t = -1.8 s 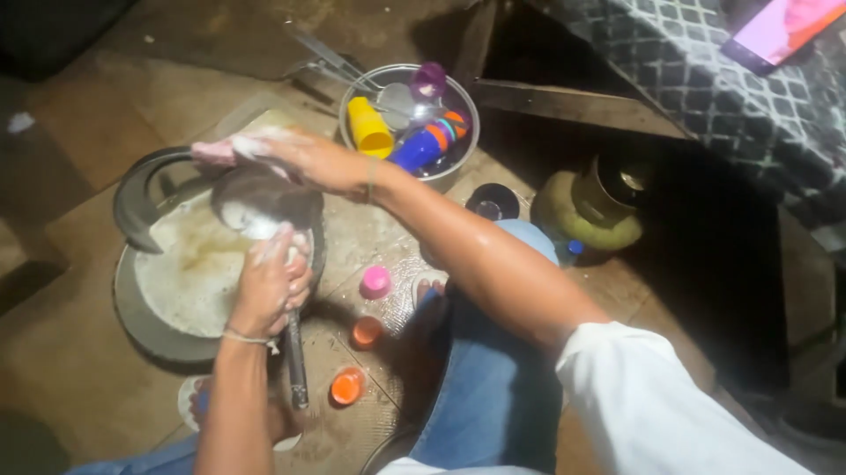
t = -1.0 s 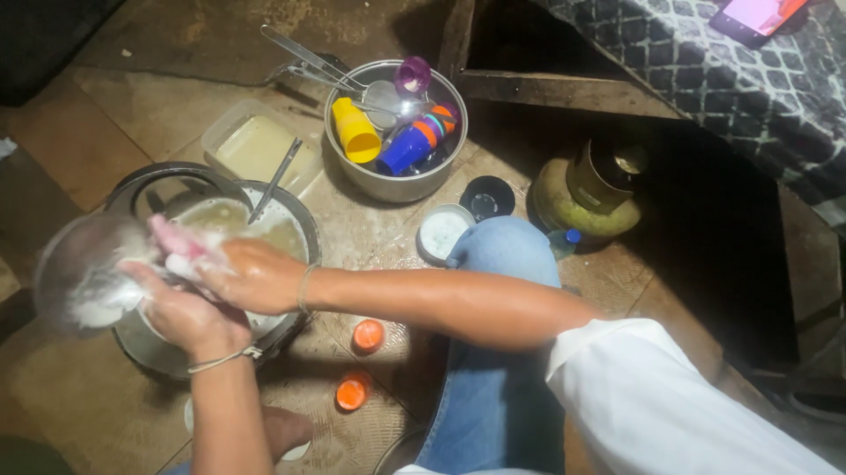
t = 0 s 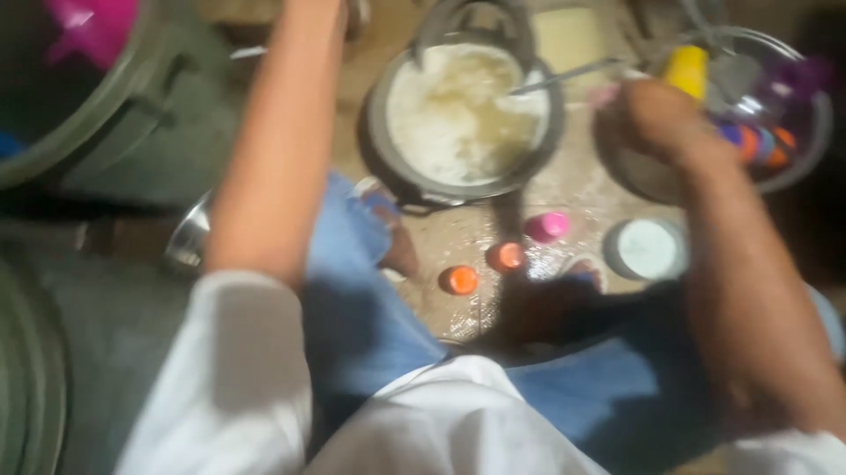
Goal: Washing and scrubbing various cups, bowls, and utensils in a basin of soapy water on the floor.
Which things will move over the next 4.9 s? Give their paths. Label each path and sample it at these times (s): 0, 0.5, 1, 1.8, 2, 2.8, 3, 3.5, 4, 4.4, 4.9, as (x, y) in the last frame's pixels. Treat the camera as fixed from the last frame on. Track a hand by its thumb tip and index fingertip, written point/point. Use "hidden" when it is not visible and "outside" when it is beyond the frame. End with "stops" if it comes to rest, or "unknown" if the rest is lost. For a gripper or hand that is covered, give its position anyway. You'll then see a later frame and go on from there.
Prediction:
long-handled metal ladle: (316, 111) (250, 130) (228, 251) (309, 168) (306, 159) (293, 115) stops
long-handled metal spatula: (549, 82) (549, 82) (549, 82) (549, 82) (549, 82) (549, 82) (595, 59) (500, 167) (462, 143) (492, 104) (530, 72)
soapy pink sponge: (608, 96) (620, 112) (631, 125) (631, 113) (675, 86) (672, 54) (660, 58) (671, 43) (696, 12) outside (687, 210)

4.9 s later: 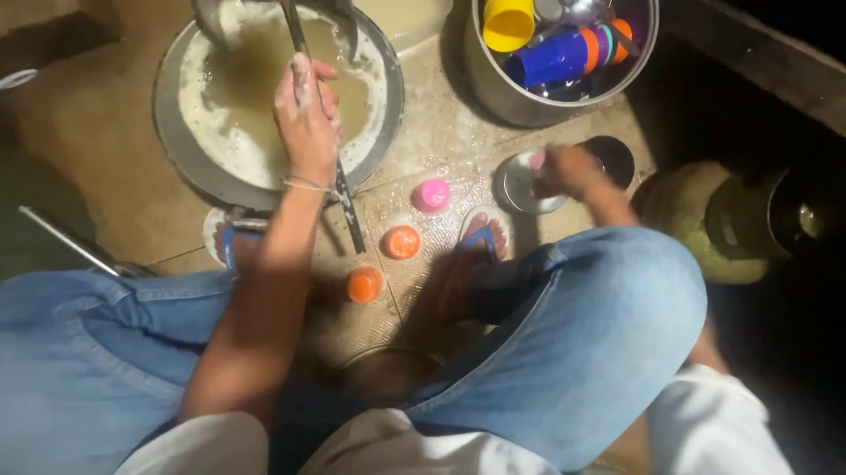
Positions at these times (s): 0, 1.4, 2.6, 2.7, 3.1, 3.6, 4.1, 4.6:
long-handled metal spatula: (311, 92) (356, 51) (336, 10) (335, 13) (332, 42) (335, 43) (343, 53) (342, 32)
soapy pink sponge: (538, 162) outside outside outside outside outside outside outside
left hand: (299, 59)/(334, 75) (351, 46)/(364, 14) (331, 21)/outside (332, 29)/outside (326, 26)/outside (305, 14)/outside (328, 25)/outside (344, 19)/outside
right hand: (539, 165)/(540, 164) outside outside outside (311, 5)/outside (301, 9)/outside outside outside

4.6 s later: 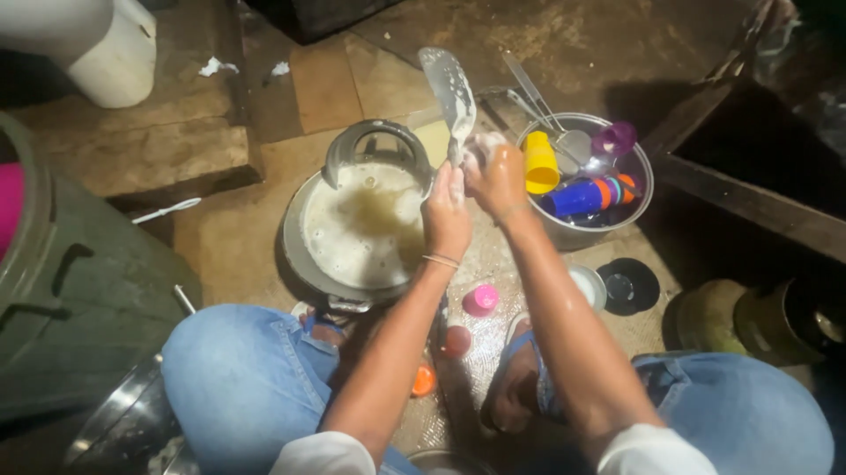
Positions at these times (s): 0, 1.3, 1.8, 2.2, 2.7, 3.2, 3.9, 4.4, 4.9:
long-handled metal spatula: (452, 185) (479, 227) (429, 243) (443, 238) (464, 225) (437, 219) (454, 184) (390, 167) (386, 174)
soapy pink sponge: (478, 149) (513, 168) (471, 154) (474, 127) (512, 104) (465, 121) (456, 149) (454, 187) (501, 204)
left hand: (461, 177)/(455, 164) (486, 218)/(493, 217) (428, 181)/(438, 199) (442, 177)/(448, 213) (465, 173)/(466, 219) (417, 200)/(441, 205) (442, 193)/(449, 194) (338, 133)/(329, 142) (305, 144)/(296, 150)
right hand: (467, 154)/(467, 146) (574, 130)/(543, 126) (465, 168)/(469, 141) (450, 142)/(475, 105) (490, 119)/(498, 106) (448, 143)/(455, 137) (446, 166)/(449, 160) (454, 200)/(456, 177) (487, 212)/(495, 206)

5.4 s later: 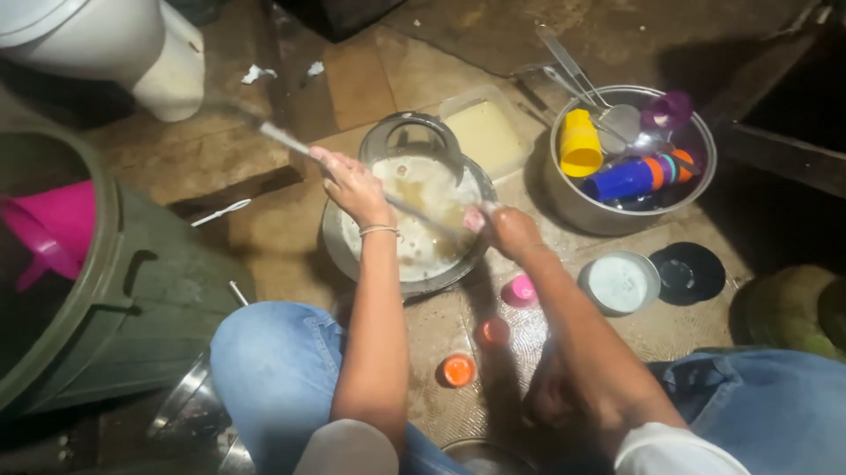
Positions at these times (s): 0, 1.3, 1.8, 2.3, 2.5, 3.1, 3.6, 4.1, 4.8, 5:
long-handled metal spatula: (346, 172) (459, 165) (458, 168) (459, 184) (458, 191) (423, 166) (322, 178) (282, 285) (234, 412) outside
soapy pink sponge: (477, 218) (500, 124) (489, 119) (490, 113) (529, 89) (489, 123) (448, 234) (527, 213) (473, 234) (474, 239)
left hand: (311, 155)/(348, 161) (461, 171)/(471, 203) (462, 201)/(464, 195) (454, 191)/(462, 208) (445, 178)/(457, 219) (419, 158)/(433, 159) (314, 171)/(317, 163) (216, 175)/(213, 174) (247, 387)/(246, 390) (241, 419)/(243, 419)
right hand: (483, 230)/(481, 208) (489, 137)/(491, 121) (480, 118)/(483, 110) (494, 122)/(500, 90) (527, 103)/(518, 68) (481, 123)/(480, 118) (448, 255)/(446, 243) (513, 224)/(521, 219) (466, 245)/(471, 236) (469, 249)/(474, 239)

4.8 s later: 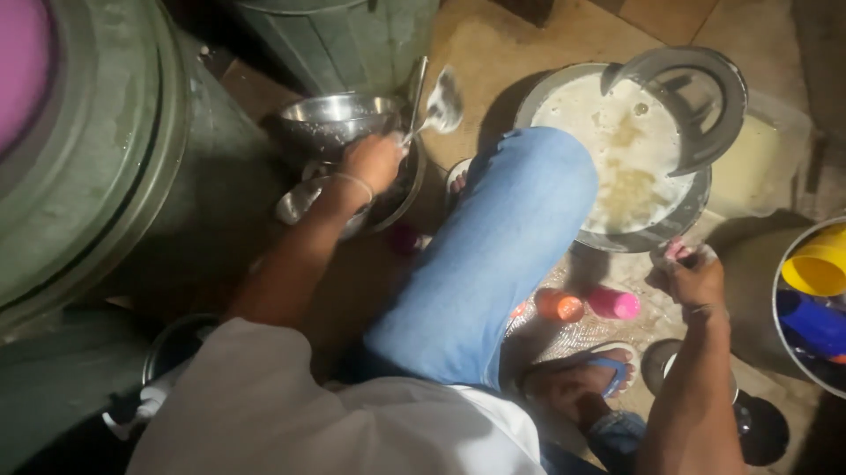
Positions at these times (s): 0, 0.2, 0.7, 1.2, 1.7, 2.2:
long-handled metal spatula: (374, 158) (321, 200) (329, 222) (365, 193) (388, 185) hidden
soapy pink sponge: (678, 253) (668, 257) (662, 263) (653, 268) (661, 272) (714, 298)
left hand: (400, 153)/(394, 154) (371, 168)/(370, 169) (375, 185)/(371, 192) (377, 190)/(377, 189) (394, 206)/(386, 200) (360, 191)/(358, 179)
right hand: (659, 254)/(673, 253) (653, 258)/(667, 256) (643, 265)/(645, 275) (637, 273)/(646, 279) (641, 276)/(654, 278) (702, 288)/(702, 300)

